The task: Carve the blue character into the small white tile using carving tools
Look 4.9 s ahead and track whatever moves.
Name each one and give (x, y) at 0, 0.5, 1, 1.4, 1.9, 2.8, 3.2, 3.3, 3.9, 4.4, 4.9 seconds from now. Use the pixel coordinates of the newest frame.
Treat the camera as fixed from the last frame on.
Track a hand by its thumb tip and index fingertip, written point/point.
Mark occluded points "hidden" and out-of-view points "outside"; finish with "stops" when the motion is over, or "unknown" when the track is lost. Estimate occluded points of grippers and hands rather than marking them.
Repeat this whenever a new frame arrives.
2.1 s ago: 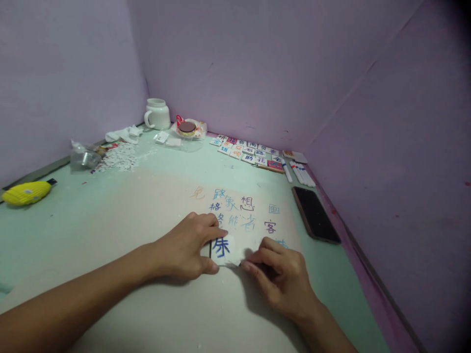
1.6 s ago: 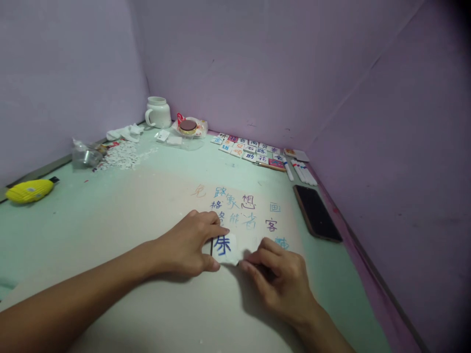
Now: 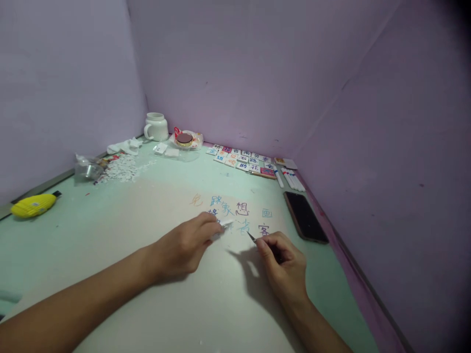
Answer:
small white tile with blue character: (223, 226) (226, 255) (229, 273) (206, 239) (207, 241) (211, 252) stops
silver craft knife: (269, 252) (270, 248) (267, 249) (266, 248) (259, 251) (245, 268) (247, 265) (246, 265) (245, 265) (242, 270) (246, 265)
left hand: (205, 238)/(223, 235) (200, 252)/(218, 247) (203, 251)/(218, 238) (193, 253)/(200, 224) (201, 252)/(210, 230) (210, 270)/(212, 243) (206, 267)/(214, 241) (206, 268)/(213, 242) (214, 276)/(214, 235) (204, 264)/(219, 240) (208, 263)/(215, 240)
right hand: (259, 239)/(258, 249) (259, 238)/(259, 250) (258, 239)/(257, 251) (255, 240)/(254, 251) (247, 242)/(247, 251) (236, 264)/(231, 258) (237, 260)/(234, 260) (237, 261)/(233, 261) (236, 260)/(231, 258) (233, 264)/(229, 263) (237, 260)/(234, 260)

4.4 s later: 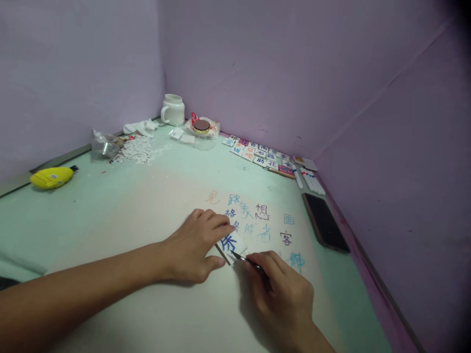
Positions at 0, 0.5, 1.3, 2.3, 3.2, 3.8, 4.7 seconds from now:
silver craft knife: (261, 270) (267, 266) (254, 271) (261, 273) (268, 268) (278, 267) (287, 256)
left hand: (219, 258)/(236, 235) (223, 257)/(232, 235) (221, 257)/(225, 238) (221, 255)/(224, 238) (222, 256)/(226, 238) (217, 247)/(236, 237) (219, 252)/(231, 224)
right hand: (251, 263)/(246, 261) (258, 259)/(252, 259) (256, 262)/(248, 267) (251, 263)/(246, 271) (256, 261)/(251, 263) (277, 257)/(273, 239) (263, 250)/(260, 252)

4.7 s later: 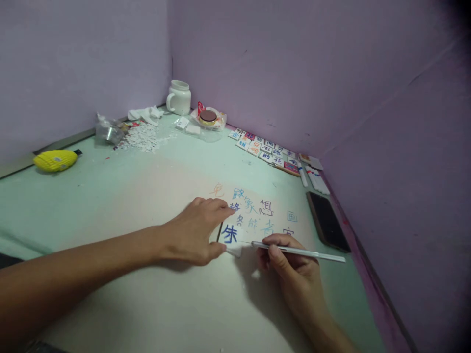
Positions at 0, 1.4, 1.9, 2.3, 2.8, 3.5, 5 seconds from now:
small white tile with blue character: (231, 236) (233, 240) (232, 240) (232, 240) (231, 235) (232, 232) (210, 182)
silver craft knife: (293, 251) (274, 233) (273, 231) (274, 230) (285, 240) (291, 237) (293, 234)
left hand: (223, 243)/(235, 216) (222, 251)/(236, 232) (223, 249)/(236, 232) (223, 249)/(237, 231) (229, 255)/(225, 225) (230, 227)/(227, 211) (205, 177)/(225, 180)
right hand: (269, 244)/(264, 246) (247, 232)/(243, 239) (247, 231)/(244, 238) (247, 231)/(246, 240) (256, 232)/(256, 249) (267, 225)/(261, 232) (271, 225)/(261, 228)

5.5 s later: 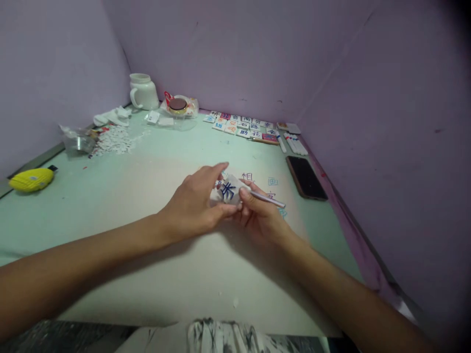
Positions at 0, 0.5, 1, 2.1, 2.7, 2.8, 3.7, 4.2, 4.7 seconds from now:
small white tile with blue character: (229, 190) (282, 180) (296, 178) (295, 177) (286, 181) (272, 184) (230, 222) stops
silver craft knife: (260, 196) (302, 193) (314, 192) (314, 196) (307, 195) (298, 194) (288, 200) (287, 204) (285, 212)
right hand: (242, 186)/(239, 182) (283, 178)/(285, 180) (296, 176)/(299, 180) (296, 176)/(300, 177) (284, 178)/(290, 178) (275, 179)/(278, 180) (275, 188)/(261, 189) (267, 201)/(259, 210) (264, 210)/(257, 218)

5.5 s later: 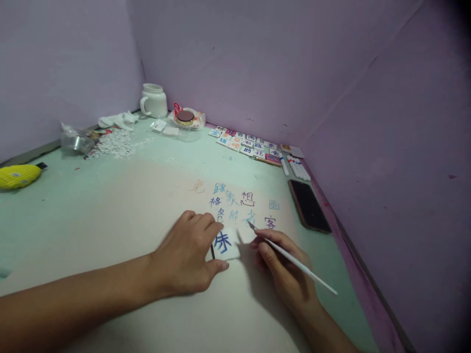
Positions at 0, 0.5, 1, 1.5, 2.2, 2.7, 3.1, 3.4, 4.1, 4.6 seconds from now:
silver craft knife: (291, 259) (274, 252) (270, 237) (259, 242) (257, 246) (259, 247) (257, 243) (258, 246) (258, 245) (259, 254)
left hand: (223, 262)/(223, 235) (215, 250)/(219, 225) (215, 247)/(228, 231) (213, 245)/(225, 227) stops
right hand: (263, 243)/(256, 235) (278, 238)/(269, 227) (264, 237)/(256, 232) (252, 237)/(247, 238) (248, 239)/(246, 243) (246, 242)/(246, 248) (248, 238)/(245, 241) (248, 242)/(246, 247) (249, 242)/(247, 247) (250, 251)/(249, 255)

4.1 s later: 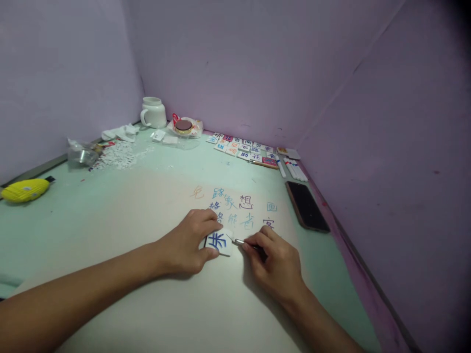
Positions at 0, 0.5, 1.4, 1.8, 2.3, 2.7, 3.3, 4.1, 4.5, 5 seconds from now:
small white tile with blue character: (218, 242) (217, 242) (218, 236) (211, 232) (212, 232) (212, 232) (212, 233) (212, 233) (217, 227) (217, 234)
silver craft knife: (257, 247) (258, 256) (262, 245) (251, 232) (251, 234) (251, 238) (250, 238) (251, 249) (264, 233) (261, 235)
left hand: (212, 250)/(223, 235) (212, 250)/(222, 234) (216, 245)/(222, 217) (202, 246)/(221, 219) (212, 245)/(219, 224) (213, 247)/(218, 224) (216, 248)/(218, 224) (215, 248)/(217, 225) (213, 241)/(218, 211) (210, 246)/(222, 220)
right hand: (248, 244)/(246, 249) (249, 253)/(248, 257) (253, 240)/(251, 243) (243, 228)/(241, 232) (241, 229)/(239, 233) (240, 235)/(240, 241) (238, 235)/(239, 241) (239, 244)/(242, 252) (251, 227)/(250, 234) (248, 230)/(246, 234)

